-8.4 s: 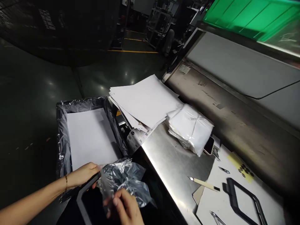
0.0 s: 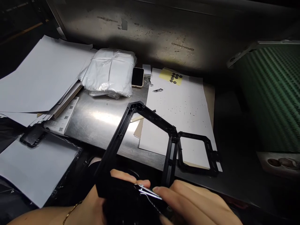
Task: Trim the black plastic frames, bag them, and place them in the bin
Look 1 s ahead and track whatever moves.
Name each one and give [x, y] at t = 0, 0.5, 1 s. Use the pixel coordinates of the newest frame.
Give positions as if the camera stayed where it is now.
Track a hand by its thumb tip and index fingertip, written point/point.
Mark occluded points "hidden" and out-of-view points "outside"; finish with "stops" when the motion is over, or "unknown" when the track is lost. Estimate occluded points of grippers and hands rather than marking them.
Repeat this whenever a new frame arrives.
black plastic frame: [140, 159] [137, 156] [126, 145]
metal nail clipper: hidden [193, 170] [172, 138]
left hand: outside/[137, 182] outside/[134, 178] [120, 211]/[126, 164]

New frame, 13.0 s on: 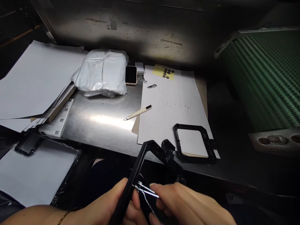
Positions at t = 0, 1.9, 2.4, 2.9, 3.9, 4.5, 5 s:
black plastic frame: [148, 184] hidden hidden [111, 161] hidden hidden [79, 146]
metal nail clipper: hidden hidden [176, 169] [161, 135] hidden hidden hidden
clear plastic bag: hidden hidden hidden hidden [98, 70] [95, 70] [102, 99]

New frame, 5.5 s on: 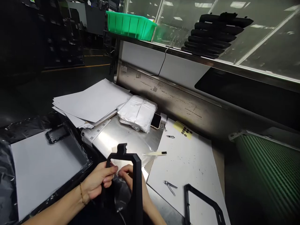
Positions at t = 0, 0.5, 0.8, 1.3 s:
black plastic frame: [123, 187] [76, 199] [59, 208] [5, 211]
clear plastic bag: [122, 184] [109, 165] [85, 153] [55, 170]
left hand: [116, 165]/[113, 168] [73, 163]/[83, 158] [69, 168]/[75, 166] [28, 174]/[23, 181]
right hand: [122, 171]/[124, 173] [125, 150]/[126, 157] [77, 156]/[79, 164] [19, 204]/[17, 207]

